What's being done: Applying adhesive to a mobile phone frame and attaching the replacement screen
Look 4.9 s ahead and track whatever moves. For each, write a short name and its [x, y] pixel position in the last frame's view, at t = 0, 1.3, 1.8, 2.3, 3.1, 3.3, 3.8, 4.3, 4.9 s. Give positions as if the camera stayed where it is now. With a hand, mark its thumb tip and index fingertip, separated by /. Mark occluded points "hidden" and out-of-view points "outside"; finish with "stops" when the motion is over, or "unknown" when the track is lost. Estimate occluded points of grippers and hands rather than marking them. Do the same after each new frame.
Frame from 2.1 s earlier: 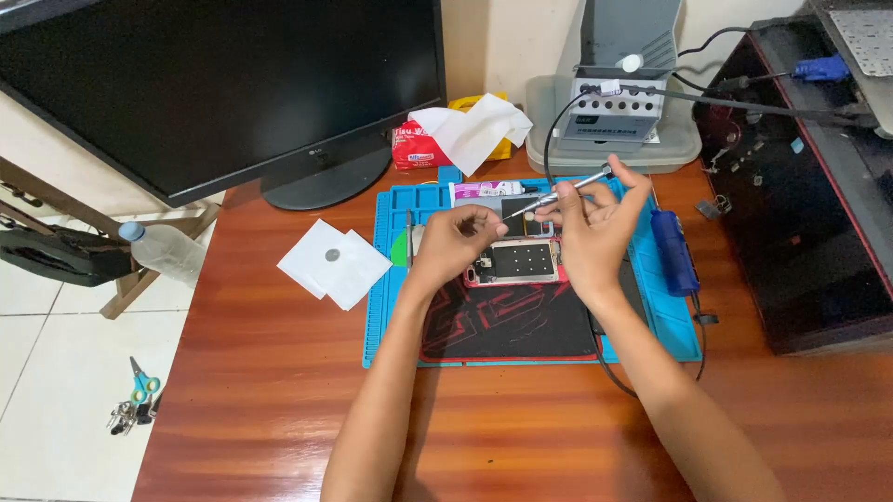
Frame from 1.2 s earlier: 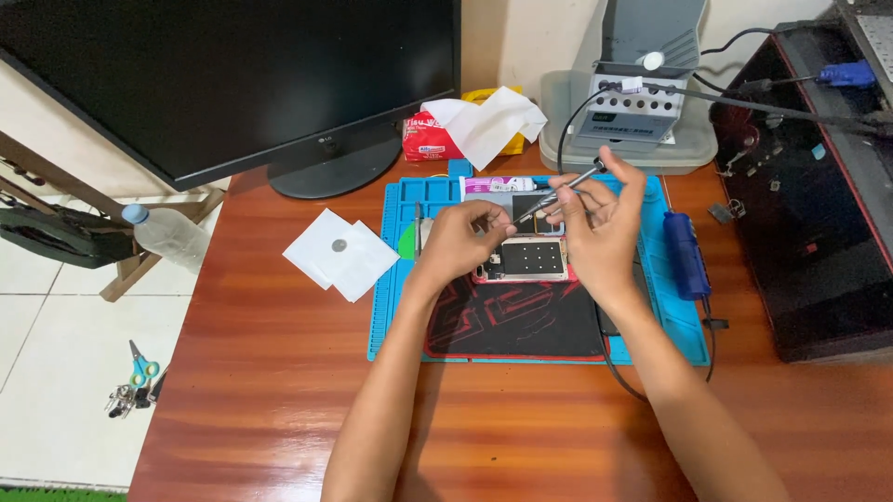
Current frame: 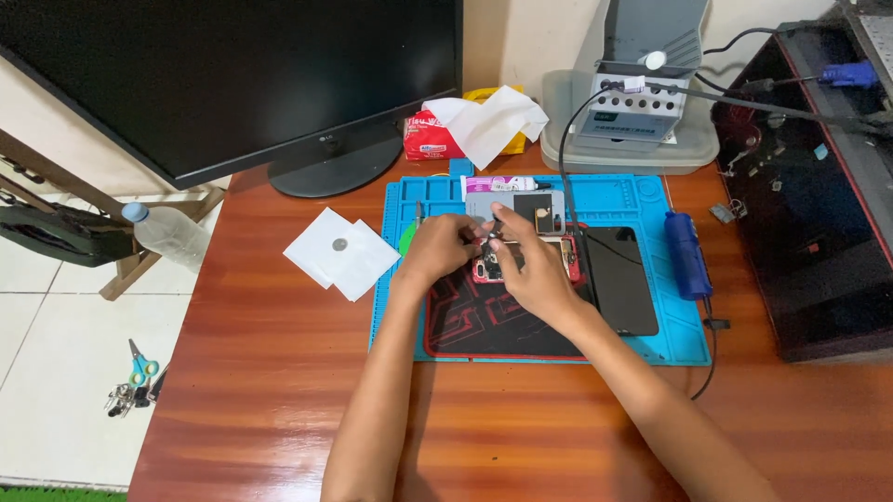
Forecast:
silver precision screwdriver: [493, 231] [492, 233] [493, 231] [505, 223] [564, 187] [561, 189] [557, 193] [561, 191] [584, 181]
left hand: [479, 253]/[479, 233] [480, 244]/[481, 234] [479, 245]/[482, 236] [482, 252]/[485, 246] [517, 221]/[518, 208] [518, 223]/[521, 213] [518, 217]/[522, 215] [518, 209]/[523, 214] [516, 200]/[521, 212]
right hand: [495, 244]/[496, 202] [489, 251]/[489, 215] [489, 245]/[488, 207] [505, 231]/[512, 188] [568, 191]/[605, 143] [564, 194]/[599, 142] [563, 195]/[597, 139] [566, 194]/[603, 140] [590, 183]/[638, 133]

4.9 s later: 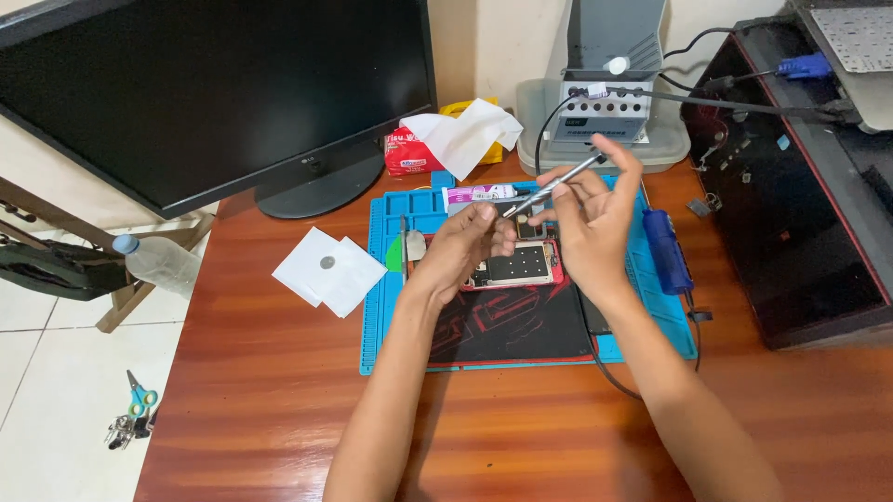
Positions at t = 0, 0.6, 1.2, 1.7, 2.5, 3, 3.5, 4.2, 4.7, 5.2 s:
silver precision screwdriver: [553, 185] [564, 181] [558, 183] [566, 183] [559, 198] [550, 204] [546, 208] [542, 213] stops
left hand: [492, 208]/[498, 219] [495, 211]/[505, 213] [498, 210]/[507, 210] [518, 257]/[507, 230] [498, 287]/[500, 252] [502, 274]/[499, 254] stops
right hand: [558, 188]/[599, 137] [574, 182]/[623, 135] [557, 186]/[608, 139] [566, 181]/[594, 137] [557, 207]/[567, 166] [545, 221]/[550, 182] [537, 228]/[543, 193] [539, 239]/[538, 203] [537, 236]/[536, 198] [534, 236]/[530, 200]

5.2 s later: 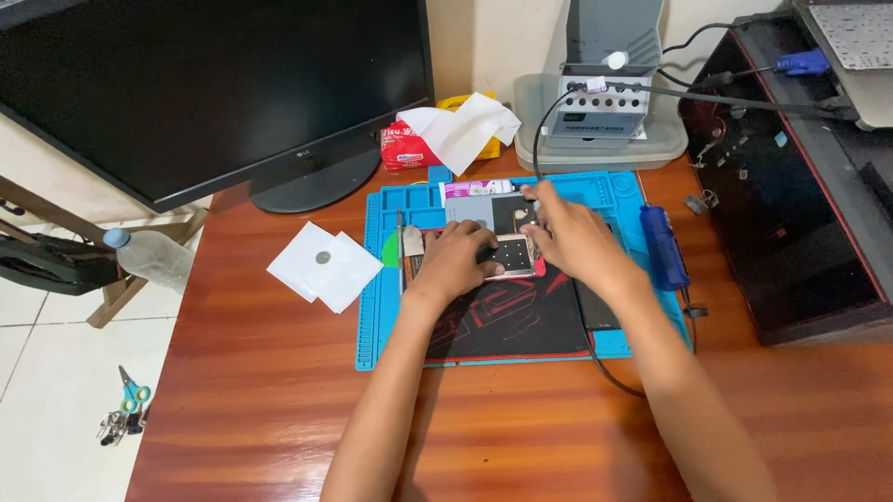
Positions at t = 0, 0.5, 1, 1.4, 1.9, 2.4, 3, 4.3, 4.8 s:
silver precision screwdriver: [534, 209] [534, 209] [537, 207] [542, 201] [548, 190] [541, 194] [566, 178] [562, 182] [559, 193]
left hand: [498, 269]/[496, 249] [499, 268]/[495, 249] [500, 269]/[496, 249] [506, 255]/[509, 244] [512, 221]/[520, 208] [505, 216]/[515, 222] [502, 209]/[510, 215] [498, 202]/[504, 207] [495, 256]/[494, 240]
right hand: [532, 231]/[528, 194] [530, 233]/[527, 199] [534, 228]/[533, 189] [541, 215]/[546, 170] [551, 188]/[576, 140] [542, 192]/[570, 145] [575, 170]/[615, 132] [571, 173]/[619, 137] [561, 188]/[577, 158]

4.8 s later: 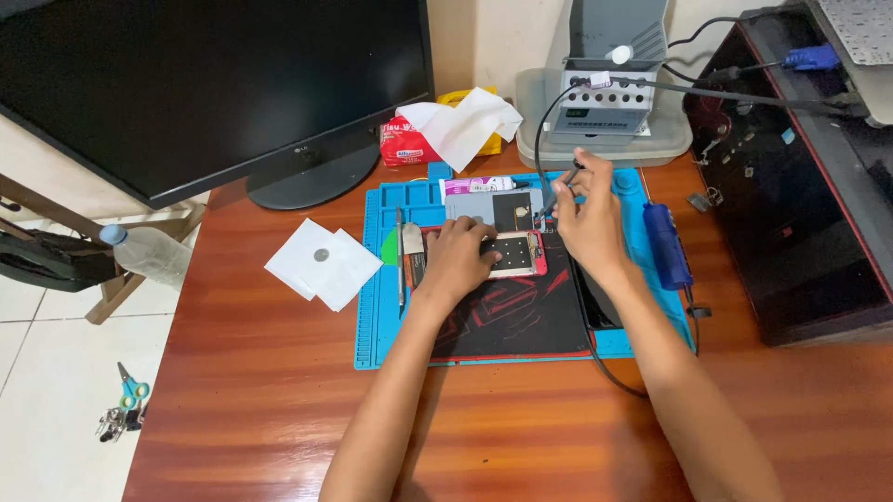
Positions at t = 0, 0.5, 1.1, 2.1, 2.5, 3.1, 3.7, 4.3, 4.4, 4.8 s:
silver precision screwdriver: [561, 191] [555, 195] [545, 195] [545, 196] [546, 195] [548, 196] [543, 197] [548, 189] [548, 187] [464, 223]
left hand: [495, 255]/[494, 238] [495, 256]/[495, 238] [494, 255]/[494, 237] [494, 256]/[494, 238] [495, 256]/[496, 238] [494, 256]/[493, 239] [402, 227]/[387, 217] [432, 223]/[423, 213] [468, 208]/[472, 201] [462, 252]/[467, 218]
right hand: [562, 186]/[579, 155] [558, 192]/[570, 159] [541, 202]/[550, 163] [537, 207]/[550, 172] [541, 207]/[547, 165] [538, 207]/[553, 169] [533, 210]/[547, 172] [543, 199]/[560, 152] [543, 190]/[577, 138] [481, 240]/[493, 186]

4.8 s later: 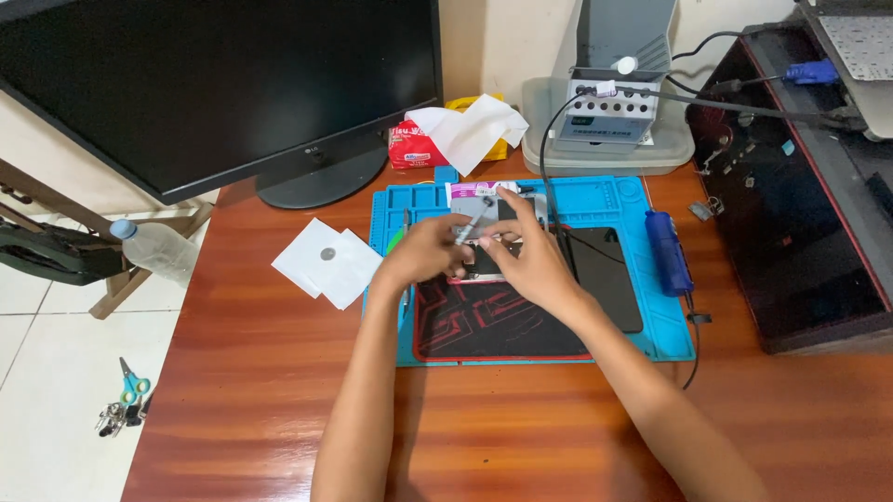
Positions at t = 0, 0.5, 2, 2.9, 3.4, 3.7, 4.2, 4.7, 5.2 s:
silver precision screwdriver: [470, 226] [432, 231] [429, 269] stops
purple and white glue tube: [481, 190] [481, 190] [481, 190] [482, 187] [535, 141] [548, 165] [543, 168] [508, 213] [489, 228]
small black glue cap: [527, 188] [527, 188] hidden hidden [496, 199] [488, 205] [477, 207] [423, 220] [423, 221]
left hand: [468, 254]/[473, 221] [428, 255]/[439, 251] [452, 247]/[446, 243] [454, 249]/[452, 242] [469, 213]/[472, 208] [490, 208]/[494, 219] [477, 203]/[485, 230] [434, 223]/[427, 221] [433, 227]/[426, 223]
right hand: [487, 242]/[499, 189] [506, 262]/[501, 235] [503, 197]/[502, 183] [504, 187]/[494, 175] [514, 173]/[516, 159] [515, 186]/[516, 173] [512, 188]/[511, 173] [482, 224]/[492, 228] [473, 230]/[475, 250]

